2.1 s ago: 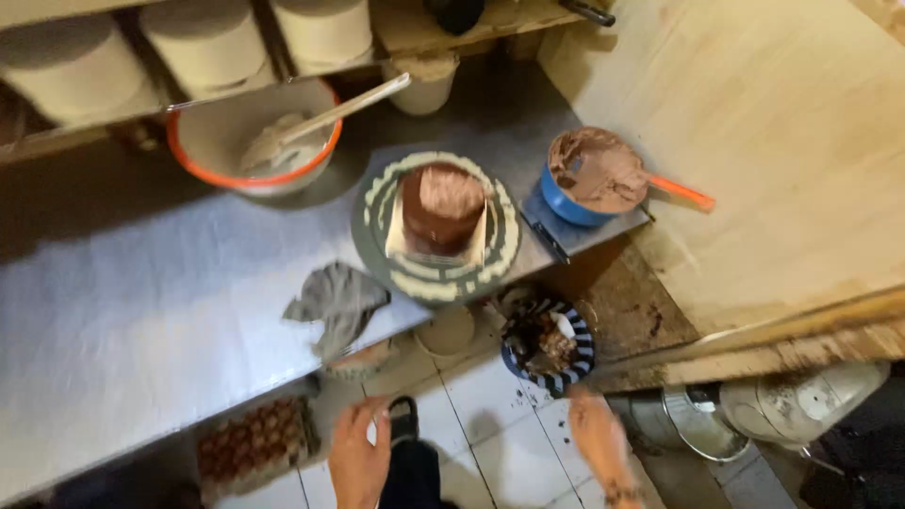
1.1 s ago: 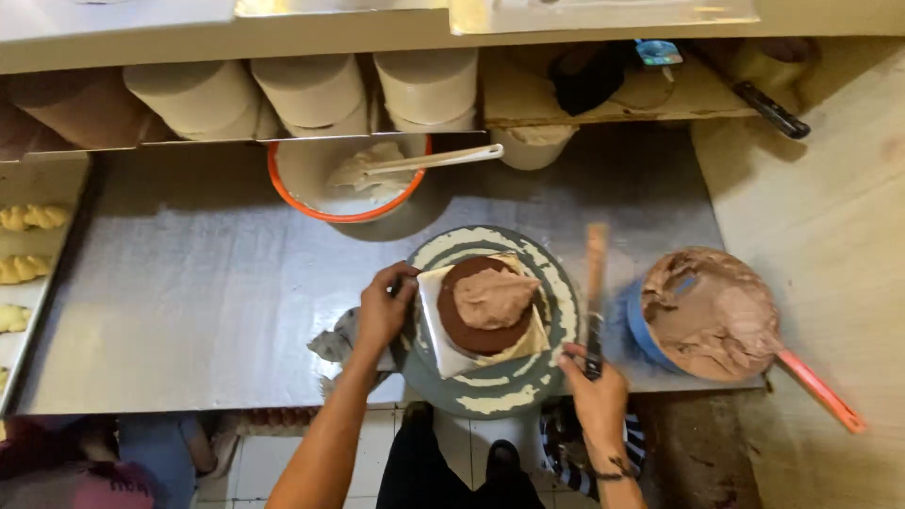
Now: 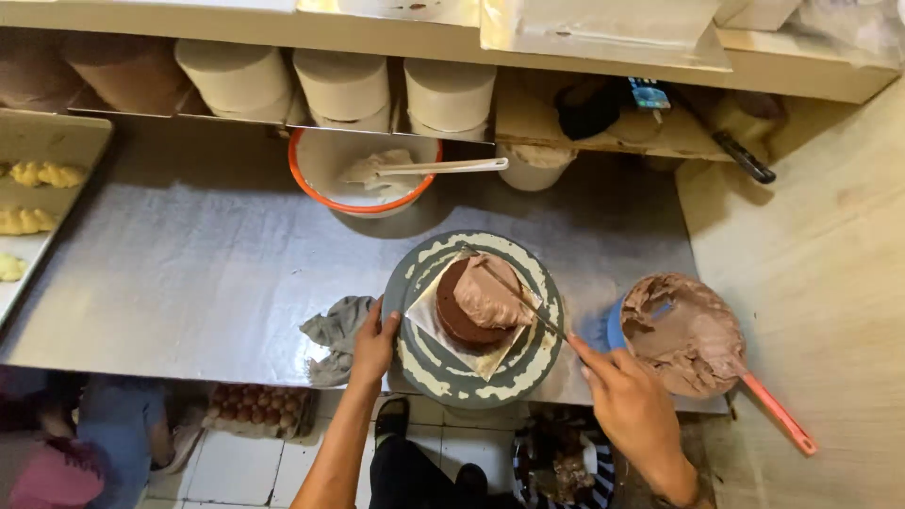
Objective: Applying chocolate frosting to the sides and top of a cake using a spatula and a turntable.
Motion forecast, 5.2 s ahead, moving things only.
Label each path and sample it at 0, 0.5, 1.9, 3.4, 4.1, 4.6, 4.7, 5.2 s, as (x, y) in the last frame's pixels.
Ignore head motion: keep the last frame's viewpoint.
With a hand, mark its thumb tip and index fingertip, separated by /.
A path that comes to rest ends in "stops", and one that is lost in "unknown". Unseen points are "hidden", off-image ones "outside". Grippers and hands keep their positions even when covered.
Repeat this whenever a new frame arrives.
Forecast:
black-handled metal icing spatula: (544, 321) (540, 340) (538, 336) (562, 346) (547, 381) (553, 373) (543, 376) (541, 366)
left hand: (395, 315)/(386, 296) (388, 332)/(383, 318) (391, 350)/(381, 328) (393, 354)/(394, 339) (410, 373)/(410, 362) (425, 379)/(426, 376) (436, 389)/(440, 386) (435, 385)/(445, 395)
right hand: (595, 372)/(573, 334) (590, 381)/(560, 349) (578, 393)/(555, 356) (582, 400)/(572, 360) (576, 426)/(555, 391) (578, 425)/(564, 385) (580, 426)/(566, 390) (568, 426)/(557, 384)

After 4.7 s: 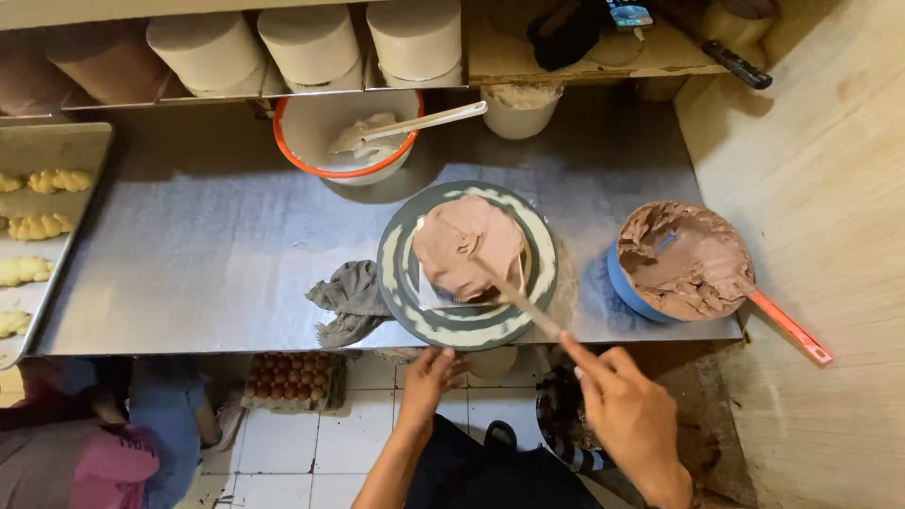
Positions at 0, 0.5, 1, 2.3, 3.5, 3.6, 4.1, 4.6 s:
black-handled metal icing spatula: (544, 322) (542, 313) (536, 315) (525, 312) (683, 348) (697, 357) (782, 328) (729, 353)
left hand: (444, 348)/(449, 346) (442, 344)/(455, 355) (439, 341)/(447, 351) (419, 338)/(434, 344) (435, 370)/(445, 354) (478, 383)/(485, 366) (546, 407)/(561, 397) (465, 418)/(473, 409)
right hand: (587, 370)/(570, 335) (574, 371)/(560, 330) (563, 371)/(549, 330) (550, 369)/(539, 327) (666, 401)/(677, 362) (690, 411)/(696, 370) (794, 354)/(803, 331) (759, 367)/(754, 365)

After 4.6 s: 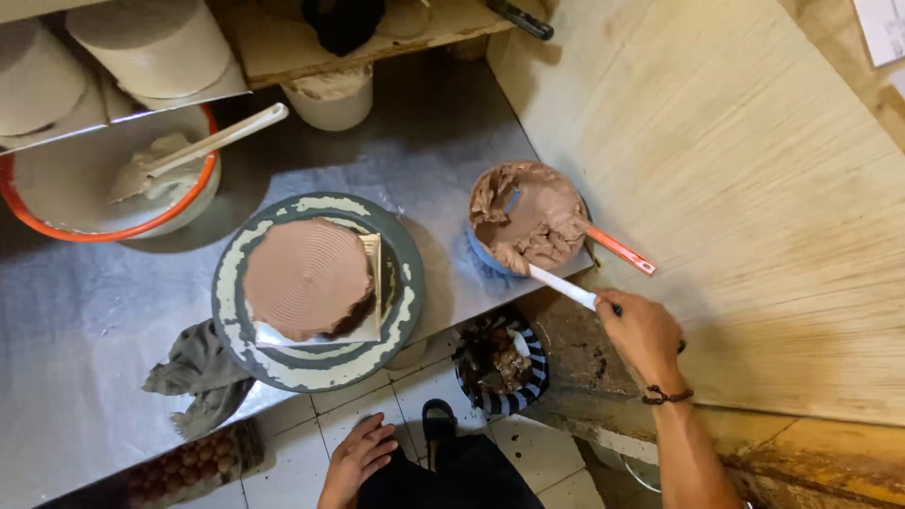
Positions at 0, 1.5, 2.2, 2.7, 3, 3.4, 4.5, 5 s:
black-handled metal icing spatula: (581, 296) (231, 320) (258, 311) (266, 317) (525, 218) (624, 269) (336, 257) (272, 259)
worn green cake turntable: (318, 293) (342, 314) (344, 304) (349, 306) (353, 299) (360, 300) (360, 288) (347, 294)
round chocolate cake on square board: (308, 279) (333, 305) (333, 295) (337, 294) (352, 284) (361, 285) (359, 270) (342, 279)
left hand: (372, 434)/(381, 419) (330, 390)/(335, 364) (339, 386)/(349, 362) (330, 382)/(341, 358) (329, 388)/(333, 369) (330, 391)/(336, 375) (353, 376)/(352, 351) (355, 381)/(361, 353)
right hand: (604, 302)/(601, 299) (236, 313)/(243, 299) (275, 313)/(272, 313) (284, 304)/(272, 297) (577, 205)/(555, 201) (630, 271)/(620, 266) (356, 262)/(322, 260) (271, 258)/(257, 250)

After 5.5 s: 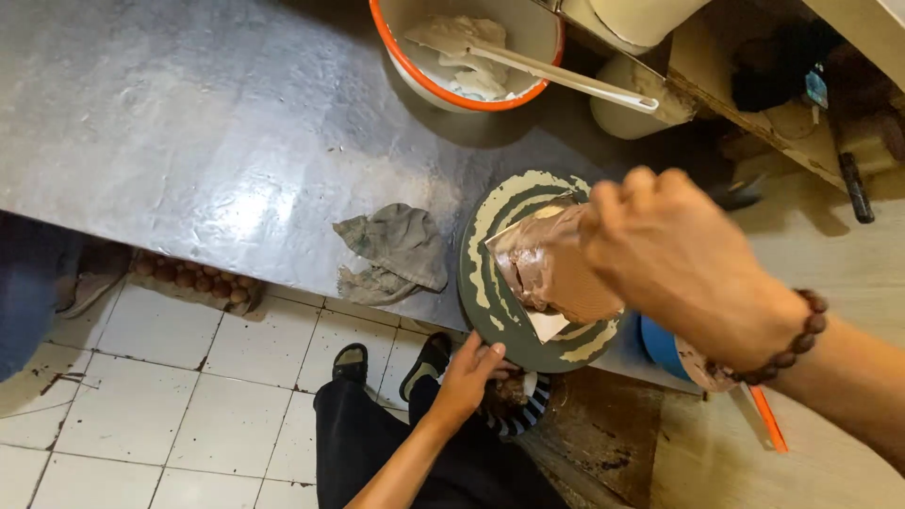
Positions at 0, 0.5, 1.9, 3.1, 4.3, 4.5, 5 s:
black-handled metal icing spatula: (601, 233) (601, 255) (610, 243) (619, 261) (617, 282) (631, 258) (775, 400)
worn green cake turntable: (544, 271) (541, 268) (543, 269) (542, 272) (543, 270) (542, 274) (524, 274)
round chocolate cake on square board: (564, 263) (561, 260) (566, 265) (567, 269) (567, 264) (568, 269) (550, 275)
left hand: (499, 349)/(506, 329) (489, 337)/(496, 318) (496, 336)/(502, 320) (480, 323)/(486, 302) (480, 326)/(482, 304) (478, 331)/(466, 313) (462, 340)/(466, 333)
right hand: (621, 236)/(640, 224) (616, 258)/(571, 249) (633, 245)/(640, 230) (641, 270)/(621, 248) (626, 289)/(632, 278) (644, 260)/(656, 251) (791, 415)/(765, 393)

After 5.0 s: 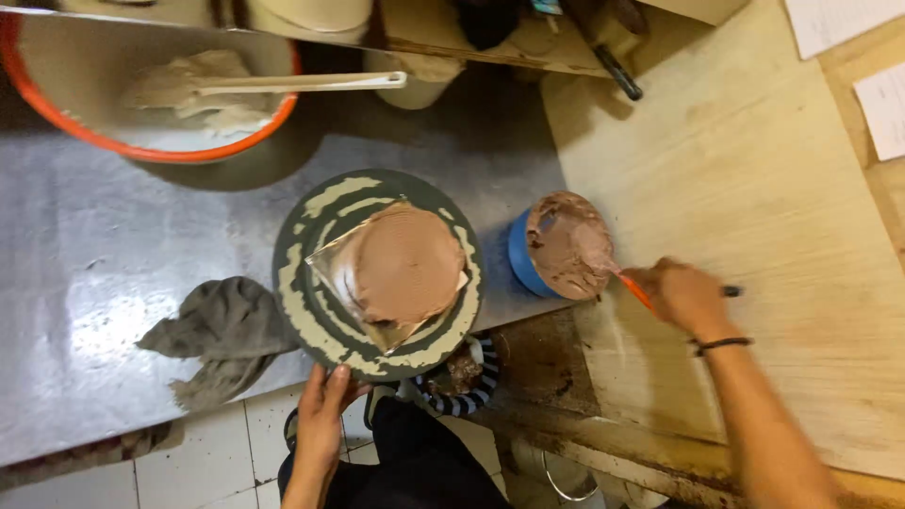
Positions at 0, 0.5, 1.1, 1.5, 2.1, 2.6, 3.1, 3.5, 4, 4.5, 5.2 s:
black-handled metal icing spatula: (639, 277) (584, 308) (453, 252) (384, 241) (366, 208) (364, 228) (372, 264) (371, 254) (391, 260) (388, 271) (391, 282)
round chocolate cake on square board: (403, 264) (388, 262) (411, 256) (401, 261) (399, 259) (392, 261) (391, 260) (390, 259) (386, 257) (388, 252) (389, 250)
left hand: (341, 372)/(348, 359) (342, 372)/(349, 361) (368, 367)/(379, 349) (367, 373)/(382, 354) (370, 366)/(377, 346) (352, 363)/(352, 333) (333, 353)/(339, 329) (355, 363)/(361, 338) (350, 363)/(354, 336) (342, 357)/(343, 331) (359, 366)/(364, 344)
right hand: (654, 285)/(631, 275) (603, 321)/(590, 312) (515, 243)/(469, 236) (389, 249)/(376, 233) (381, 220)/(374, 204) (376, 230)/(380, 215) (377, 261)/(351, 243) (393, 254)/(333, 262) (391, 262)/(386, 248) (389, 270)/(386, 258) (395, 282)/(404, 272)

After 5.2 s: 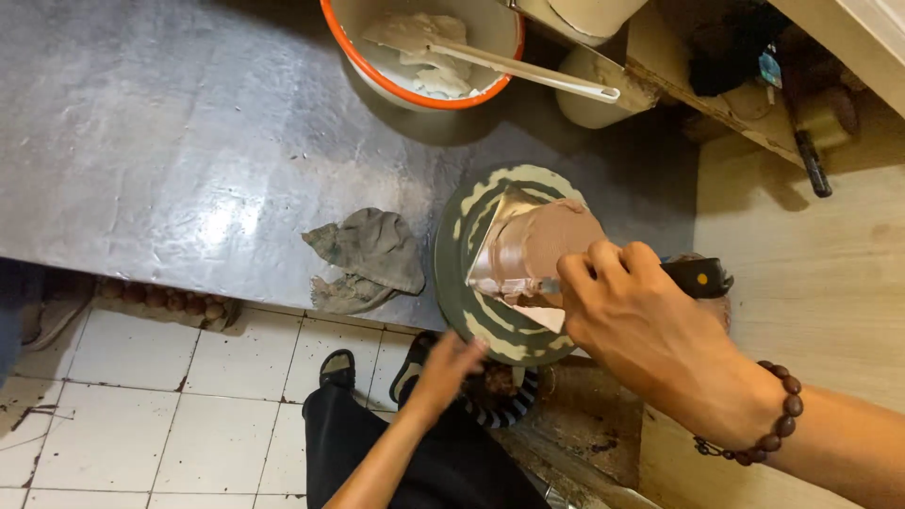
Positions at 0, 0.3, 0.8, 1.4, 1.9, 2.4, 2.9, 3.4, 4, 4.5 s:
black-handled metal icing spatula: (601, 284) (603, 285) (602, 286) (601, 285) (616, 300) (696, 398) (683, 383) (669, 429) (574, 417) (542, 375)
worn green cake turntable: (520, 264) (518, 262) (519, 263) (521, 263) (515, 262) (507, 269) (490, 251) (467, 242) (515, 249) (503, 250)
round chocolate cake on square board: (543, 253) (546, 252) (547, 254) (545, 253) (542, 253) (525, 262) (498, 237) (474, 225) (524, 236) (510, 234)
left hand: (479, 344)/(481, 326) (437, 302)/(428, 279) (439, 300)/(432, 276) (446, 308)/(442, 284) (432, 298)/(430, 274) (416, 291)/(418, 269) (413, 317)/(413, 305) (404, 319)/(406, 315) (502, 351)/(507, 308) (498, 347)/(511, 308)
right hand: (607, 286)/(616, 280) (610, 284)/(616, 280) (608, 290)/(612, 282) (612, 293)/(621, 291) (621, 311)/(631, 314) (759, 463)/(736, 421) (663, 412)/(686, 388) (672, 479)/(684, 444) (583, 461)/(575, 450) (556, 409)/(550, 403)

